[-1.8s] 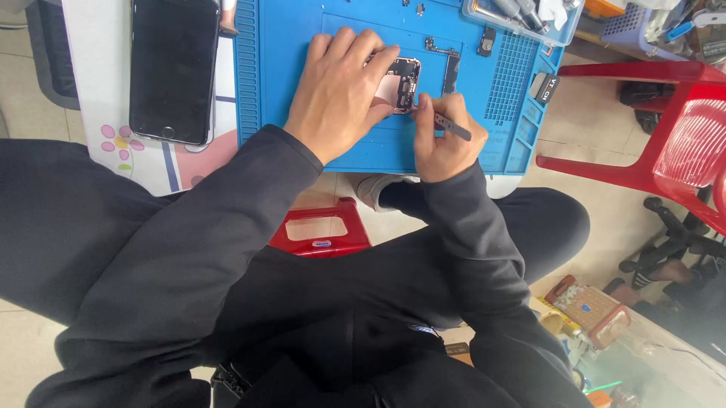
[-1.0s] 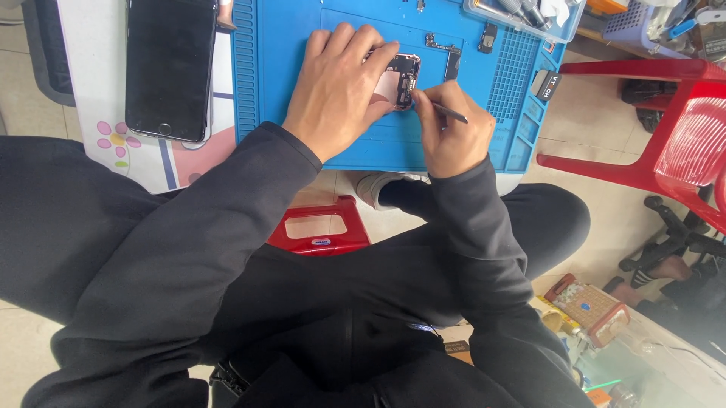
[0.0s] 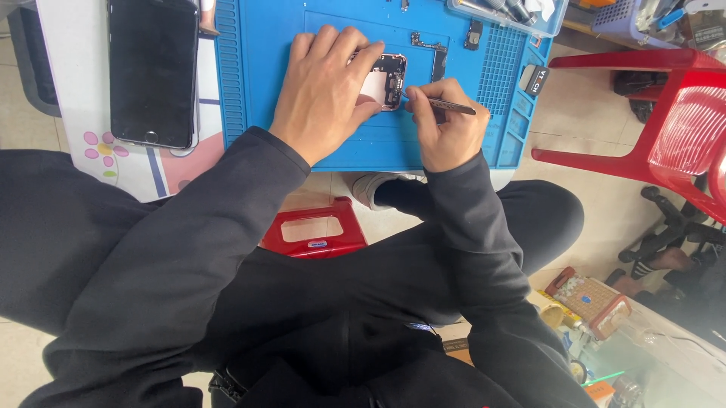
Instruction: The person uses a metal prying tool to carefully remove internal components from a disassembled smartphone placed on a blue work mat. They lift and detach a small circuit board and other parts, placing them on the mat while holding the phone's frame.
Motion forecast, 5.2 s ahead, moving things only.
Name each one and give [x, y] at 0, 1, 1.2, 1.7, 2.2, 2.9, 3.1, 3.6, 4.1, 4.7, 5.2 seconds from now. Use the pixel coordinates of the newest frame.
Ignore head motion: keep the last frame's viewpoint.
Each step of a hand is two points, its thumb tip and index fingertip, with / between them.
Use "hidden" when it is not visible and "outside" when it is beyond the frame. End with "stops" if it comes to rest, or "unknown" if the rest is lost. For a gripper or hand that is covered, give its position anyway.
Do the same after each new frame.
curved metal tweezers: [439, 104] [410, 155] [405, 160] [399, 170] [400, 161] [436, 119] [436, 120] [437, 117] [415, 119] [395, 111] [392, 112]
left hand: [382, 102]/[380, 45] [383, 103]/[381, 46] [385, 104]/[380, 45] [381, 101]/[379, 47] [381, 102]/[379, 46] [380, 100]/[379, 44] [381, 102]/[379, 44] [381, 103]/[379, 45] [359, 108]/[381, 48] [332, 74]/[375, 58] [337, 76]/[376, 60]
right hand: [413, 87]/[416, 98] [382, 147]/[385, 147] [374, 152]/[382, 150] [368, 163]/[378, 157] [377, 154]/[379, 154] [413, 98]/[414, 104] [412, 99]/[412, 103] [413, 98]/[412, 103] [387, 110]/[392, 111] [368, 107]/[373, 104] [367, 107]/[372, 108]

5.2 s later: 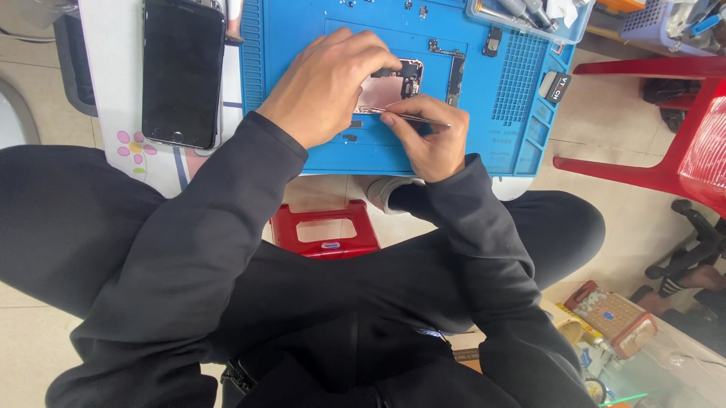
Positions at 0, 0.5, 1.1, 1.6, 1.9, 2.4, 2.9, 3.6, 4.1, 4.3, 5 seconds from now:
rose-gold phone frame: [373, 87] [372, 87] [374, 86] [373, 87] [373, 86] [373, 87] [373, 86] [371, 86] [376, 85] [380, 87] [406, 77]
curved metal tweezers: [408, 118] [418, 114] [410, 114] [410, 115] [411, 115] [422, 121] [416, 140] [487, 113] [543, 83] [516, 111] [532, 100]
left hand: [355, 82]/[394, 67] [354, 82]/[392, 68] [357, 80]/[393, 69] [358, 84]/[393, 69] [359, 81]/[394, 70] [356, 84]/[393, 70] [356, 88]/[391, 68] [357, 85]/[387, 65] [360, 81]/[393, 56] [363, 75]/[398, 58] [388, 66]/[423, 40]
right hand: [384, 113]/[389, 114] [393, 107]/[396, 109] [385, 108]/[389, 109] [385, 110]/[389, 109] [385, 108]/[390, 109] [395, 114]/[398, 116] [394, 137]/[396, 137] [464, 97]/[469, 99] [501, 105]/[529, 69] [509, 109]/[507, 105] [443, 86]/[436, 89]

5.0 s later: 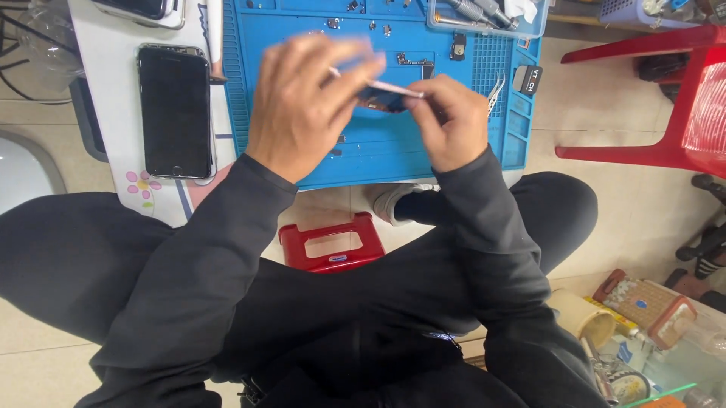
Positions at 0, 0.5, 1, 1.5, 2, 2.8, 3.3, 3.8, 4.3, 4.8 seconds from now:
rose-gold phone frame: [374, 91] [385, 72] [385, 76] [385, 73] [381, 60] stops
gray precision screwdriver: hidden hidden [485, 3] outside [390, 87] [387, 75] [379, 80] [371, 87] [362, 93] [388, 88]
left hand: [356, 83]/[379, 57] [360, 96]/[362, 77] [352, 85]/[354, 79] [349, 93]/[353, 81] [346, 94]/[346, 86] [348, 95]/[340, 86] stops
right hand: [412, 94]/[405, 98] [393, 96]/[382, 84] outside outside [389, 79]/[387, 79] [370, 77]/[380, 75] [374, 56]/[385, 68] [388, 63]/[372, 68] [375, 64]/[376, 76] [414, 83]/[397, 76]

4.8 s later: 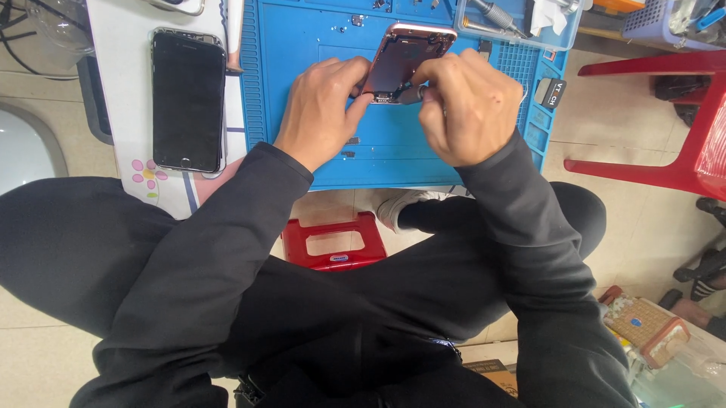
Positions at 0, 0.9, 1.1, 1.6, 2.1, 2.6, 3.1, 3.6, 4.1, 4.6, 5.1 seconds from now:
right hand: [441, 91]/[424, 82] [435, 85]/[419, 73] [435, 85]/[419, 73] [434, 83]/[419, 73] [434, 88]/[417, 76] [435, 86]/[418, 76] [434, 84]/[418, 76] [433, 85]/[417, 75] [419, 77]/[418, 79] [402, 79]/[418, 74] [427, 94]/[413, 80]

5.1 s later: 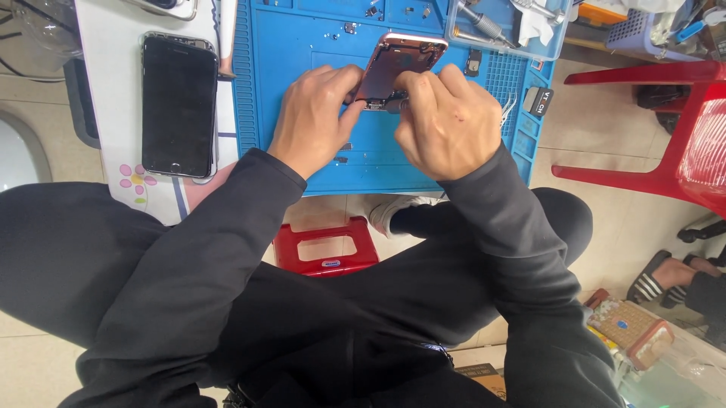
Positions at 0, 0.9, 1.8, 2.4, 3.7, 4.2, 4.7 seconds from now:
curved metal tweezers: [507, 110] [507, 110] [507, 110] [510, 149] [416, 124] stops
gray precision screwdriver: [398, 101] [505, 88] hidden hidden hidden hidden hidden
right hand: [419, 101]/[405, 87] [538, 72]/[519, 61] [538, 66]/[529, 61] [497, 127]/[502, 118] [387, 117]/[385, 113] stops

